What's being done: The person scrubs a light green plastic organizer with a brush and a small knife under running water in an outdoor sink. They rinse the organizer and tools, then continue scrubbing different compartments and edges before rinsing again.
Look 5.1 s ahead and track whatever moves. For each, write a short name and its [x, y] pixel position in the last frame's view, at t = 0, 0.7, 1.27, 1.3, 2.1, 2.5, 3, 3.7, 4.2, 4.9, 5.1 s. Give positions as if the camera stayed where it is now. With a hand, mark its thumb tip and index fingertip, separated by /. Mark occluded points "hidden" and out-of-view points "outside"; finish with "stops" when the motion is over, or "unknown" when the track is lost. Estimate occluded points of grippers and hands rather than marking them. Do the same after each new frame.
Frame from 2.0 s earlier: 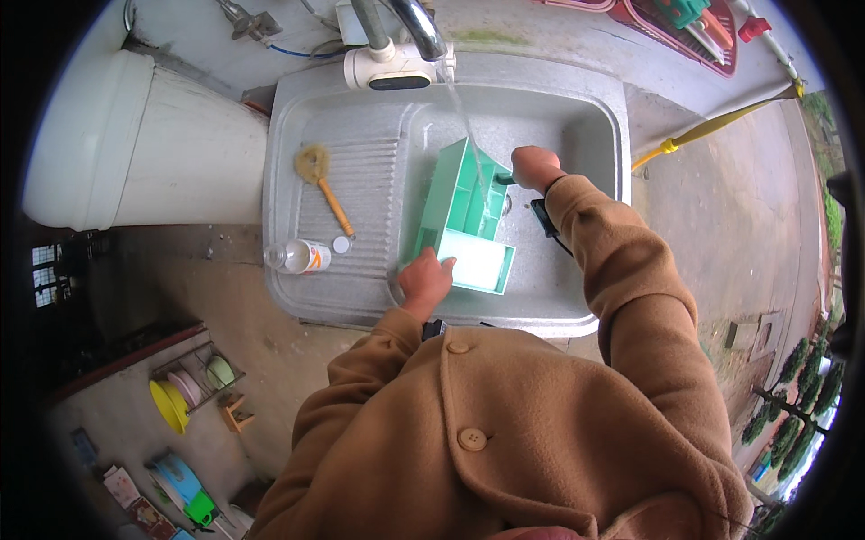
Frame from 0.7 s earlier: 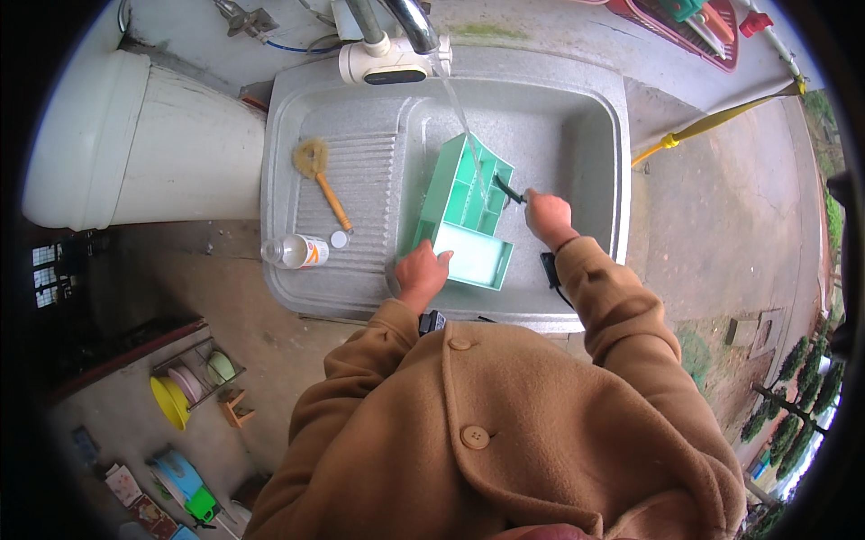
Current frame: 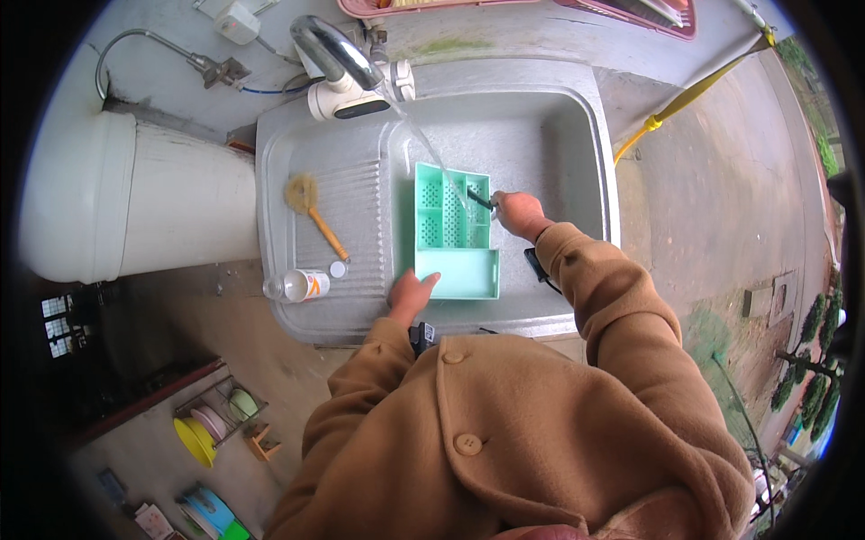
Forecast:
light green plastic organizer: [454, 235] [456, 236] [460, 240] [460, 240] [461, 234] [455, 238] [455, 237] [457, 238] [459, 235] [477, 241] [476, 240]
small dark narrow brush: [487, 204] [483, 205] [476, 205] [474, 198] [485, 231] [485, 184] [485, 196] [479, 210] [484, 197] [464, 220] [464, 234]
left hand: [437, 275]/[418, 279] [443, 278]/[427, 286] [448, 282]/[431, 291] [448, 282]/[432, 292] [450, 278]/[430, 281] [447, 273]/[427, 270] [447, 273]/[427, 270] [449, 273]/[428, 269] [448, 274]/[428, 271] [464, 288]/[452, 282] [462, 288]/[450, 284]
right hand: [506, 203]/[503, 202] [500, 210]/[497, 204] [492, 212]/[489, 212] [490, 207]/[488, 208] [496, 226]/[492, 226] [502, 191]/[504, 190] [502, 197]/[500, 198] [497, 200]/[497, 200] [500, 207]/[500, 204] [483, 215]/[482, 212] [481, 223]/[486, 222]

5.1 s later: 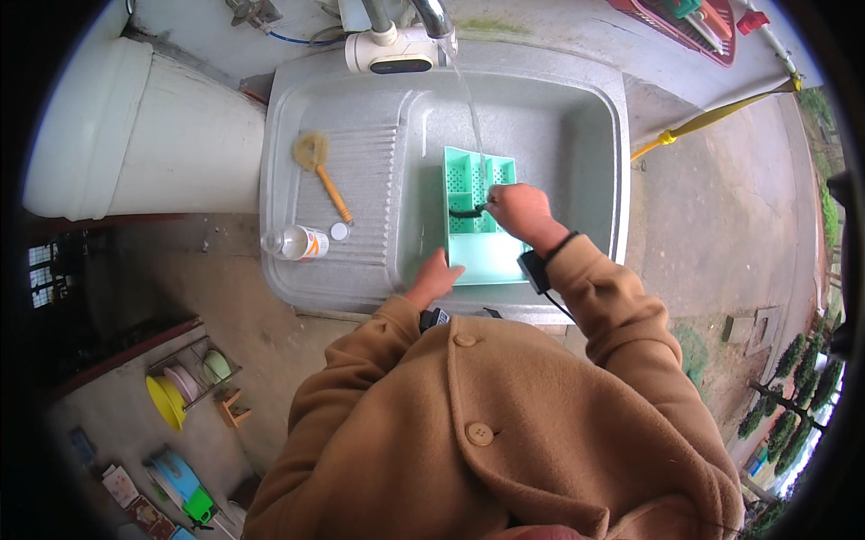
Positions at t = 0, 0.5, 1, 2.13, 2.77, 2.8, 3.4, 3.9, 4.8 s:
light green plastic organizer: [484, 220] [480, 218] [476, 212] [469, 211] [472, 211] [472, 210] [451, 206] stops
small dark narrow brush: [474, 212] [474, 190] [462, 179] [457, 204] [500, 212] [504, 208] [464, 213] [464, 206] hidden
clear bottle with white and orange label: [297, 243] [297, 243] [297, 243] [297, 243] [297, 243] [297, 243] [297, 243] [297, 243] [340, 286]
small white bottle cap: [339, 231] [339, 231] [339, 231] [339, 231] [339, 231] [339, 231] [339, 231] [339, 242] [340, 273]
left hand: [463, 267]/[450, 262] [464, 260]/[450, 261] [467, 259]/[455, 268] [464, 256]/[458, 259] [448, 227]/[437, 226] [450, 223]/[440, 224] [437, 229]/[439, 244] [327, 269]/[284, 249] [360, 301]/[353, 257]
right hand: [495, 204]/[499, 203] [495, 196]/[490, 189] [463, 200]/[466, 201] [465, 210]/[470, 214] [517, 225]/[512, 217] [520, 227]/[515, 216] [453, 244]/[463, 245] [358, 237]/[343, 225] [364, 270]/[336, 263]

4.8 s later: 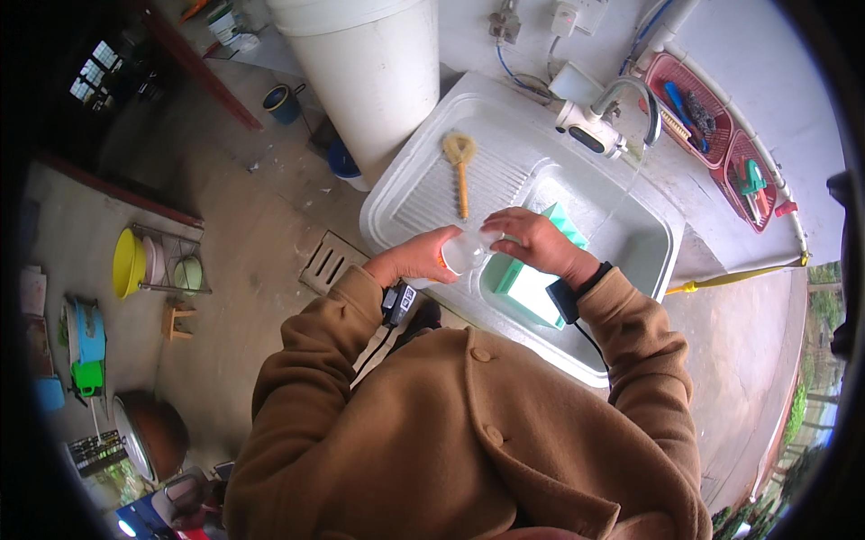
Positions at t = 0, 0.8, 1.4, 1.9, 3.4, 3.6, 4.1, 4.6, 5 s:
wooden-handled round scrub brush: [462, 171] [462, 171] [462, 171] [462, 171] [492, 192] [544, 300] [568, 338] [601, 223] [638, 209]
clear bottle with white and orange label: [465, 251] [266, 213] [229, 144] [269, 50] hidden hidden hidden hidden hidden
small white bottle cap: [495, 236] [276, 196] [249, 135] [276, 41] hidden hidden hidden hidden hidden
left hand: [458, 277]/[469, 241] [282, 239]/[281, 200] [243, 163]/[235, 138] [288, 61]/[276, 47] [380, 167]/[388, 162] [509, 206]/[509, 221] [599, 190]/[603, 198] [556, 174]/[544, 188] [588, 196]/[599, 208]
right hand: [499, 249]/[485, 230] [263, 177]/[286, 180] [248, 132]/[257, 128] [320, 140]/[322, 147] [477, 241]/[480, 238] [509, 318]/[515, 319] [534, 349]/[534, 349] [572, 212]/[565, 215] [614, 207]/[609, 213]

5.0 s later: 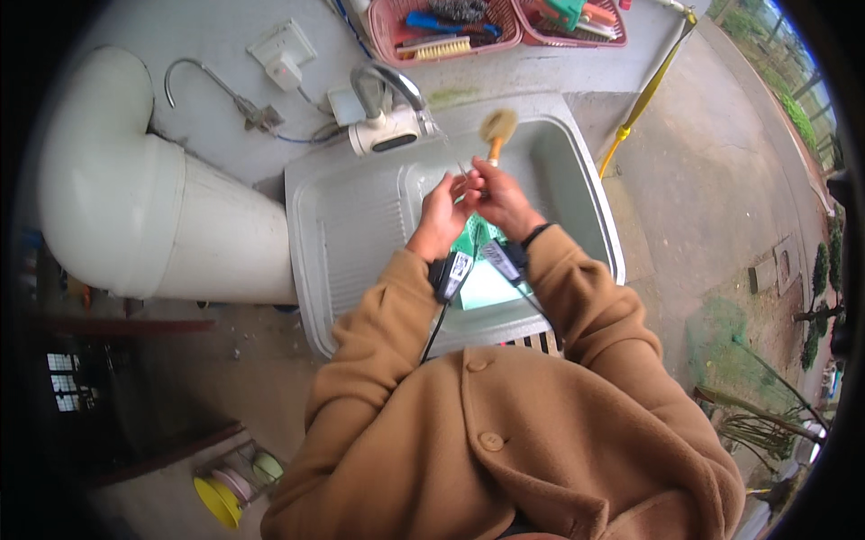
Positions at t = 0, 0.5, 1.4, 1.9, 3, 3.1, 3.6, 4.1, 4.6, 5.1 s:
small dark narrow brush: [482, 239] [483, 231] [441, 239] [446, 234] stops
wooden-handled round scrub brush: [495, 146] [536, 228] [491, 250] [484, 227] [491, 226] [488, 213] [483, 209] [475, 209] [477, 215] [473, 225]
left hand: [448, 176]/[467, 174] [481, 250]/[475, 245] [460, 267]/[440, 262] [460, 266]/[448, 260] [463, 264]/[454, 260] [462, 264]/[452, 259] [460, 262]/[449, 254] [463, 263]/[455, 257] stops
right hand: [476, 163]/[477, 171] [550, 255]/[547, 258] [508, 249]/[507, 250] [505, 230]/[506, 231] [512, 230]/[509, 230] [511, 225]/[508, 224] [514, 218]/[509, 213] [491, 216]/[493, 216] [490, 219]/[495, 218] [485, 232]/[489, 229]

